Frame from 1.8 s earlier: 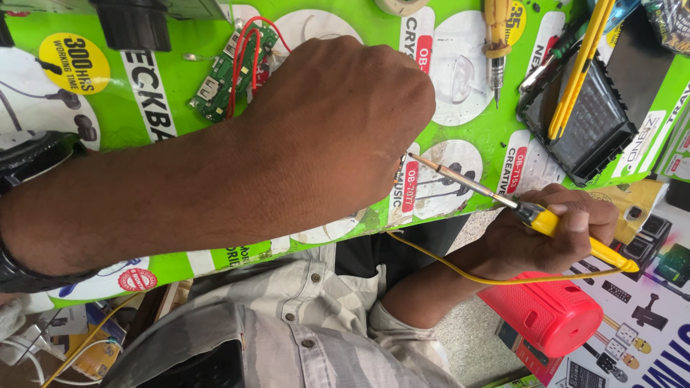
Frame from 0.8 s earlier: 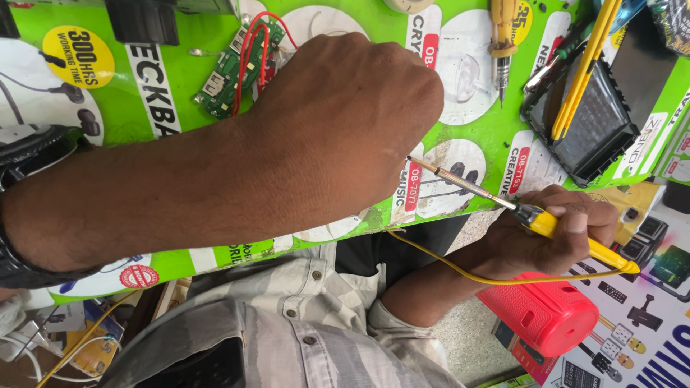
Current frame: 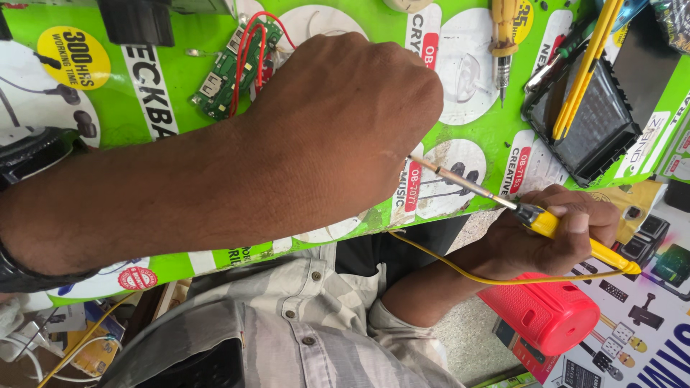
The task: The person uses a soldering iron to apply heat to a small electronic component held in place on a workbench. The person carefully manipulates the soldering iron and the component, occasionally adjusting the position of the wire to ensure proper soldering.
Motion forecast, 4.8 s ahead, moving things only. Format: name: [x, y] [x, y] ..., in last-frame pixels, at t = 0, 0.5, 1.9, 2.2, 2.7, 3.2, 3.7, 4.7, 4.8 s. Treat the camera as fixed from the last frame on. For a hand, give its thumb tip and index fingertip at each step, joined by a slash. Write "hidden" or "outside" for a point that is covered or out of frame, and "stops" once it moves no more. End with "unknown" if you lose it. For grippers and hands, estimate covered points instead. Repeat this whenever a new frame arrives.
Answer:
yellow soldering iron: [539, 220] [538, 222] [537, 222] [538, 223] [534, 232] stops
left hand: [382, 142]/[370, 130] [384, 141]/[372, 129] [384, 147]/[372, 130] [377, 146]/[370, 132] [375, 149]/[373, 132] [374, 156]/[369, 136] [374, 153]/[369, 136] [376, 153]/[371, 135] [370, 154]/[367, 137]
right hand: [589, 217]/[562, 218] [588, 215]/[567, 218] [588, 218]/[563, 219] [590, 219]/[561, 222] [586, 228]/[564, 227] stops

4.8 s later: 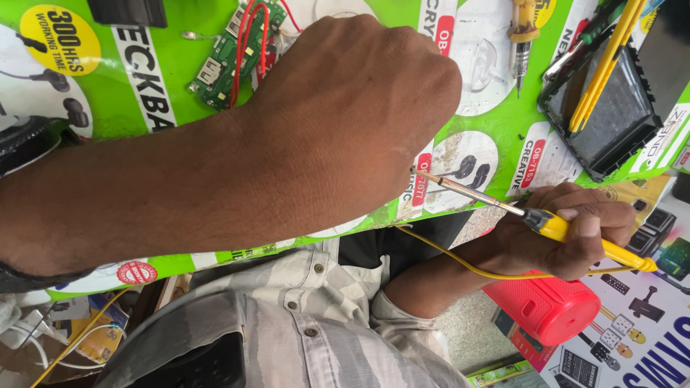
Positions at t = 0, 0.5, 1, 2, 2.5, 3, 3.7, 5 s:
left hand: [379, 138]/[377, 120] [384, 138]/[383, 116] [378, 138]/[378, 118] [389, 131]/[383, 124] [402, 145]/[380, 133] [392, 149]/[381, 128] [396, 133]/[377, 121] [421, 141]/[406, 137]
right hand: [601, 223]/[579, 219] [601, 218]/[580, 218] [604, 221]/[580, 219] [602, 218]/[581, 222] [604, 225]/[577, 221] [605, 229]/[575, 218] [594, 218]/[577, 216] [584, 217]/[569, 212]

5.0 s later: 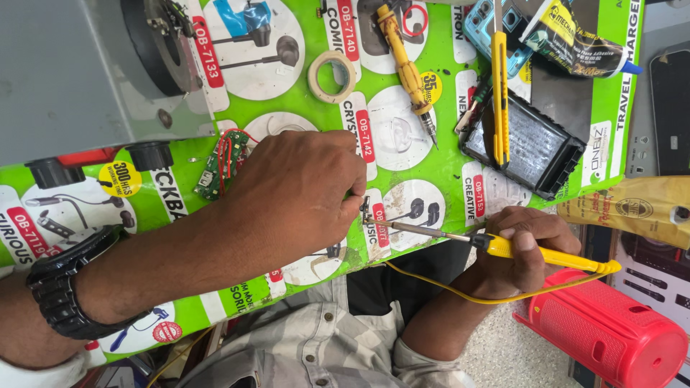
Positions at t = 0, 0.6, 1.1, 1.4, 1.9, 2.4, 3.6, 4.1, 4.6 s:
left hand: [351, 200]/[341, 199] [352, 196]/[339, 196] [353, 196]/[336, 195] [354, 196]/[337, 195] [352, 196]/[333, 194] [349, 196]/[328, 196] stops
right hand: [527, 238]/[519, 235] [528, 236]/[519, 236] [530, 237]/[524, 236] [533, 235]/[526, 233] [532, 233]/[527, 233] [541, 233]/[534, 228] [535, 234]/[529, 231] stops

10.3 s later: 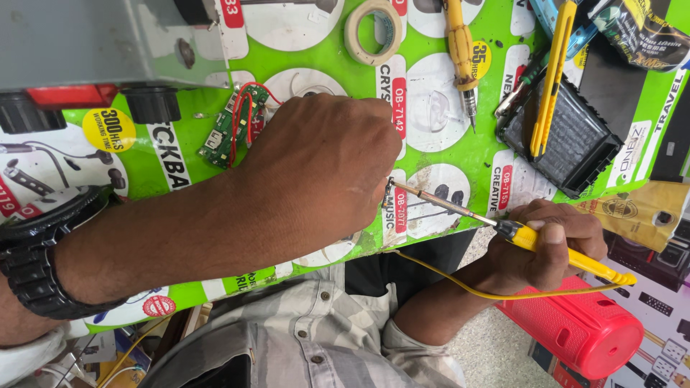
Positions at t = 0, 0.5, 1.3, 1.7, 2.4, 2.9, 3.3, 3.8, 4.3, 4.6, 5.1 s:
yellow soldering iron: [520, 234] [519, 234] [520, 234] [520, 234] [520, 234] [520, 236] [521, 237] [522, 234] [522, 236] [535, 236] [521, 237]
right hand: [560, 231]/[549, 229] [561, 230]/[551, 229] [560, 230]/[552, 229] [564, 230]/[551, 229] [562, 231]/[552, 231] [564, 232]/[552, 233] [566, 232]/[553, 234] [566, 230]/[554, 230] [567, 233]/[554, 235] [576, 234]/[557, 234] [564, 234]/[553, 233]

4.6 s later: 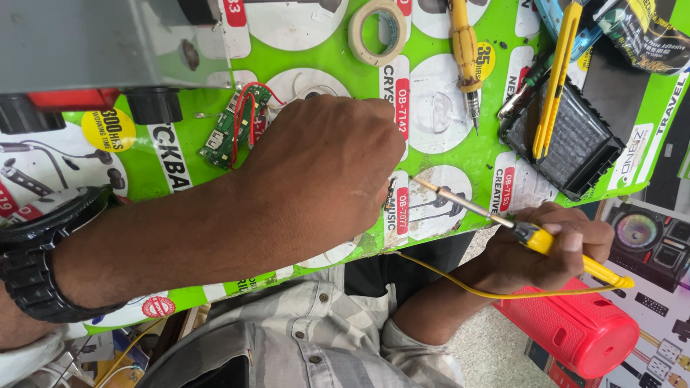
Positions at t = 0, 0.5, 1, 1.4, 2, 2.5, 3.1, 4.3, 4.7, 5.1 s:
yellow soldering iron: [535, 237] [520, 238] [537, 239] [522, 236] [524, 243] stops
right hand: [576, 235]/[556, 235] [564, 235]/[552, 234] [581, 235]/[558, 235] [567, 233]/[553, 236] [568, 236]/[555, 238] [564, 238]/[550, 239] stops

